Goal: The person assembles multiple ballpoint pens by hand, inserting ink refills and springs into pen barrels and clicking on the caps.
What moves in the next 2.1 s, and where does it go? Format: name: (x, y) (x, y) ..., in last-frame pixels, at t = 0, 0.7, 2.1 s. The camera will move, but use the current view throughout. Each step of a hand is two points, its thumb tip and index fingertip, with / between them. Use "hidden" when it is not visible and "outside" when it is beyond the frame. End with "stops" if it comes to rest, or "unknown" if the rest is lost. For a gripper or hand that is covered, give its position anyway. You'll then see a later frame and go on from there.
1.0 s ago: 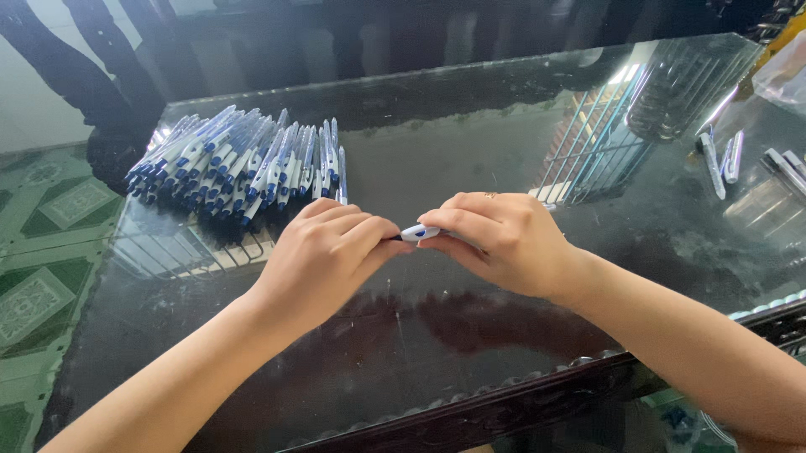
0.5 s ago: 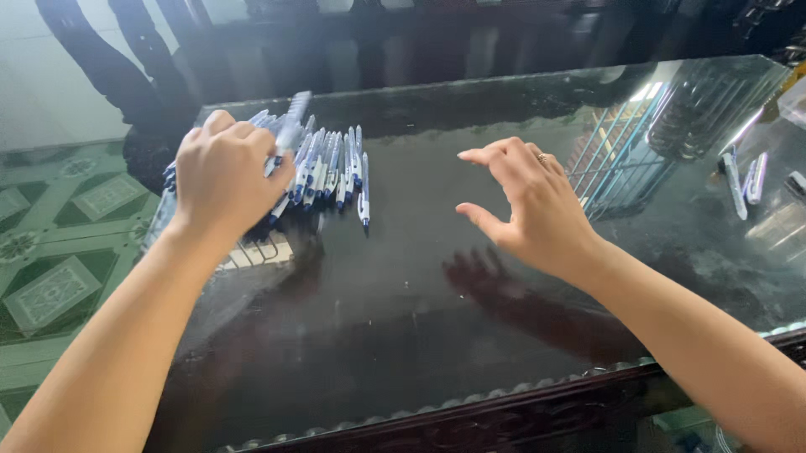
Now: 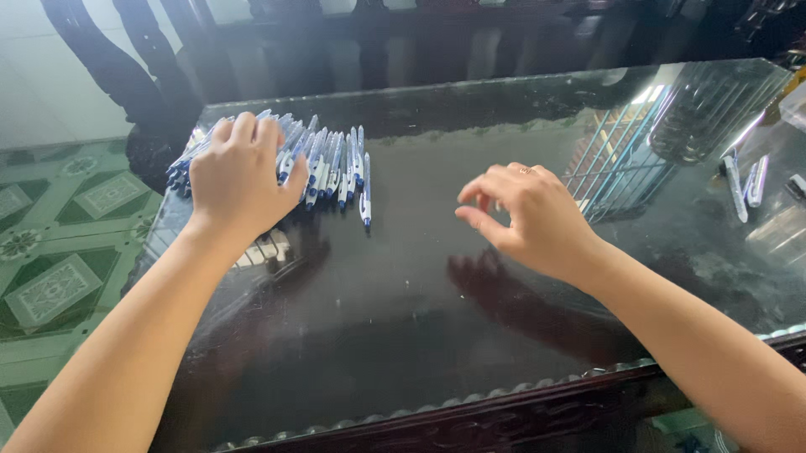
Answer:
white and blue ballpoint pen: (366, 193) (370, 188) (435, 255)
left hand: (302, 160)/(274, 149) (379, 231)/(368, 226) (418, 261)/(400, 265)
right hand: (464, 215)/(465, 206) (462, 226)/(459, 216) (437, 262)/(440, 258)

